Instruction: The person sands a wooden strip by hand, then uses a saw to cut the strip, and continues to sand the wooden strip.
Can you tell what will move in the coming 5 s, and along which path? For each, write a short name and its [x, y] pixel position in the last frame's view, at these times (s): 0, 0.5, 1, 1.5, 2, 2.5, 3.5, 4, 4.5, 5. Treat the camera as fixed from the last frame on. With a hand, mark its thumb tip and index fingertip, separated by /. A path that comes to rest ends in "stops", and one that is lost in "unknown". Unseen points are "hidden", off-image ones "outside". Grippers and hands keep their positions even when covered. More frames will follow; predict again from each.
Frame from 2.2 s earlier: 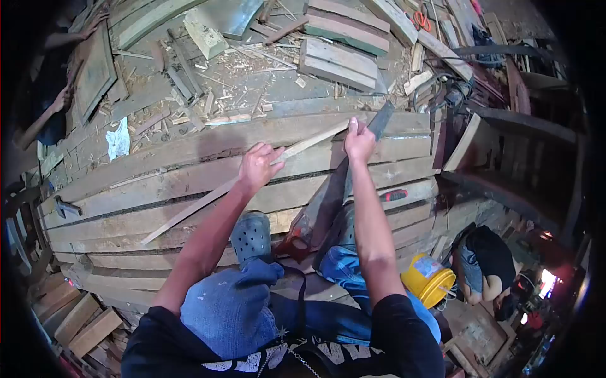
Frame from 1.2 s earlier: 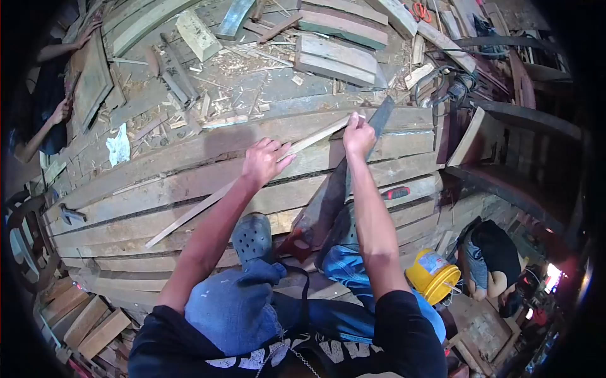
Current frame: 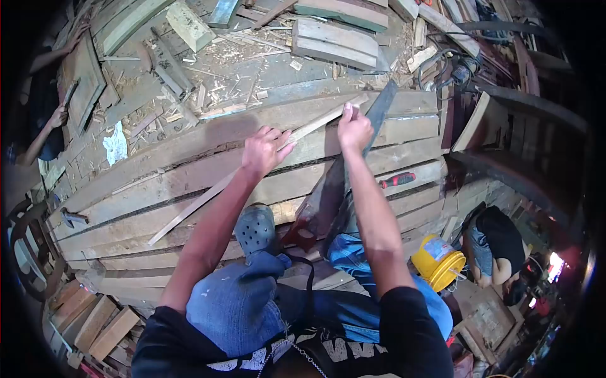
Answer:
folded piece of sandpaper: [353, 108] [361, 101] [370, 103] [371, 95] [370, 98] [372, 94] [371, 97] [369, 100] [366, 101] [371, 93]
right hand: [350, 104]/[351, 112] [354, 98]/[354, 107] [364, 99]/[362, 108] [367, 93]/[368, 103] [364, 94]/[364, 103] [366, 91]/[369, 100] [363, 94]/[365, 102] [364, 99]/[363, 108] [362, 95]/[363, 104] [365, 91]/[367, 103]

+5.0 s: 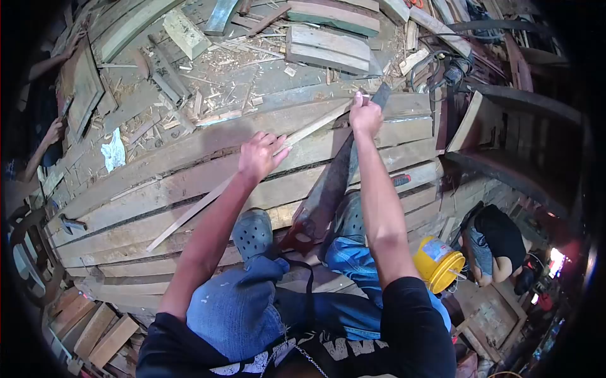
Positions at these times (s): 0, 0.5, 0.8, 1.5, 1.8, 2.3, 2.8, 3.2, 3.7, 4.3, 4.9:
folded piece of sandpaper: [364, 96] [358, 99] [351, 106] [368, 96] [360, 109] [368, 103] [357, 104] [358, 104] [355, 103] [383, 101] [350, 124]
right hand: [358, 95]/[360, 106] [351, 96]/[355, 107] [346, 100]/[352, 110] [356, 96]/[357, 103] [353, 106]/[354, 114] [364, 99]/[360, 109] [352, 100]/[353, 107] [354, 101]/[356, 110] [351, 98]/[354, 105] [379, 98]/[381, 107] [339, 127]/[360, 100]

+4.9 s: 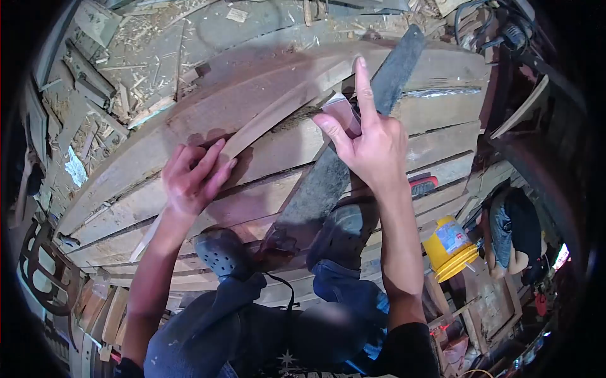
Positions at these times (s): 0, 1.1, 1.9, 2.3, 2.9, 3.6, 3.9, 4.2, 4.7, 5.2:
long thin wooden strip: [237, 144] [235, 146] outside outside [181, 372] [206, 176] [206, 172] [230, 144] stops
folded piece of sandpaper: [341, 112] [320, 133] outside outside hidden [426, 213] [338, 120] [309, 100] [300, 89] [294, 100]
left hand: [229, 162]/[223, 140] [229, 165]/[222, 141] [177, 334]/[153, 352] [175, 354]/[160, 377] [176, 360]/outside [193, 204]/[184, 191] [210, 183]/[201, 162] [229, 160]/[225, 138] stops
right hand: [316, 119]/[364, 60] [299, 142]/[322, 85] unknown

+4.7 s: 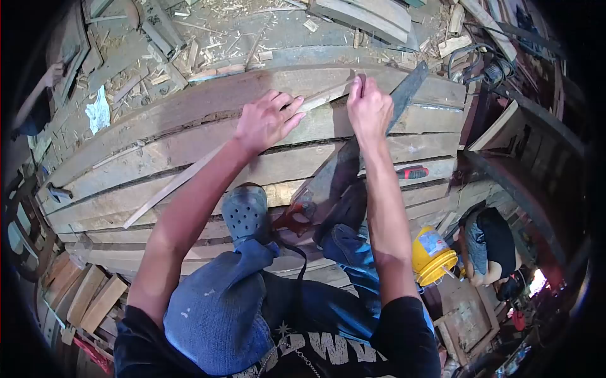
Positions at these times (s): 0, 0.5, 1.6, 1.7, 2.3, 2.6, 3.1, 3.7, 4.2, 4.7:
long thin wooden strip: [306, 105] [307, 104] [307, 105] [307, 104] [286, 88] [284, 90] [283, 95] [293, 105] stops
folded piece of sandpaper: [361, 82] [358, 87] [366, 88] [366, 91] [403, 119] [397, 122] [389, 124] [369, 125] [358, 88] [382, 84]
left hand: [301, 117]/[301, 101] [301, 116]/[301, 99] [299, 115]/[302, 100] [300, 116]/[300, 101] [283, 95]/[277, 88] [280, 103]/[274, 89] [276, 107]/[274, 93] [287, 122]/[289, 107] [286, 114]/[284, 105] [283, 115]/[282, 105]
right hand: [358, 79]/[362, 89] [355, 84]/[359, 93] [360, 84]/[361, 93] [362, 89]/[362, 96] [397, 113]/[392, 111] [392, 117]/[386, 116] [384, 119]/[380, 119] [363, 120]/[361, 117] [354, 82]/[356, 90] [377, 76]/[376, 84]

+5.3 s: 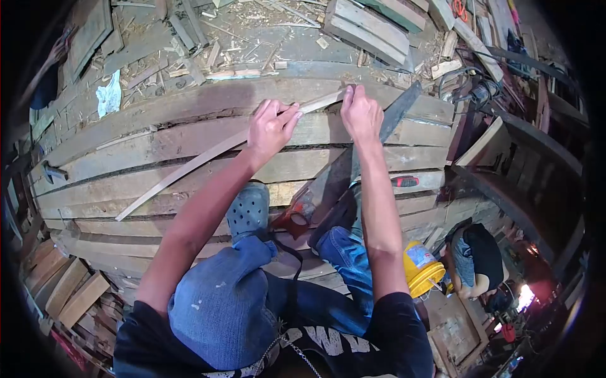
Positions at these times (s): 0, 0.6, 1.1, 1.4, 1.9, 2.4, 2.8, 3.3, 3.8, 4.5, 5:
folded piece of sandpaper: [349, 92] [353, 90] [360, 93] [355, 93] [362, 92] [363, 91] [363, 88] [353, 92] [354, 91] [351, 91] [369, 95]
right hand: [348, 88]/[355, 95] [349, 90]/[356, 96] [358, 93]/[365, 102] [354, 92]/[361, 99] [358, 89]/[354, 97] [359, 88]/[357, 96] [361, 86]/[357, 93] [351, 94]/[358, 100] [350, 97]/[356, 101] [353, 102]/[354, 99] [363, 94]/[369, 102]

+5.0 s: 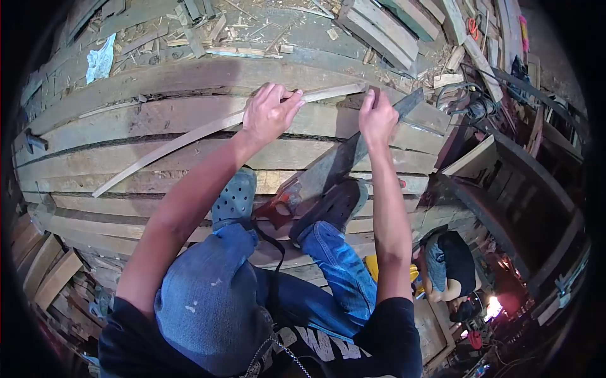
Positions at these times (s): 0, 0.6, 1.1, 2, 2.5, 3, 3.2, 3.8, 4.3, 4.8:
long thin wooden strip: [307, 96] [307, 96] [308, 97] [307, 97] [306, 95] [306, 84] [305, 84] [309, 91] [316, 139] [320, 165]
folded piece of sandpaper: [375, 94] [367, 89] [369, 89] [358, 87] [387, 124] [387, 146] [384, 147] [369, 139] [426, 165] [435, 188]
left hand: [301, 104]/[302, 95] [301, 104]/[301, 95] [301, 105]/[302, 96] [302, 105]/[303, 96] [302, 107]/[301, 93] [301, 94]/[296, 83] [302, 93]/[299, 82] [302, 103]/[301, 89] [297, 154]/[314, 128] [303, 184]/[315, 148]
right hand: [369, 92]/[373, 101] [363, 86]/[353, 92] [364, 86]/[355, 93] [355, 89]/[360, 95] [386, 124]/[388, 128] [385, 145]/[385, 147] [381, 146]/[381, 147] [367, 140]/[368, 145] [428, 157]/[419, 150] [431, 181]/[430, 166]

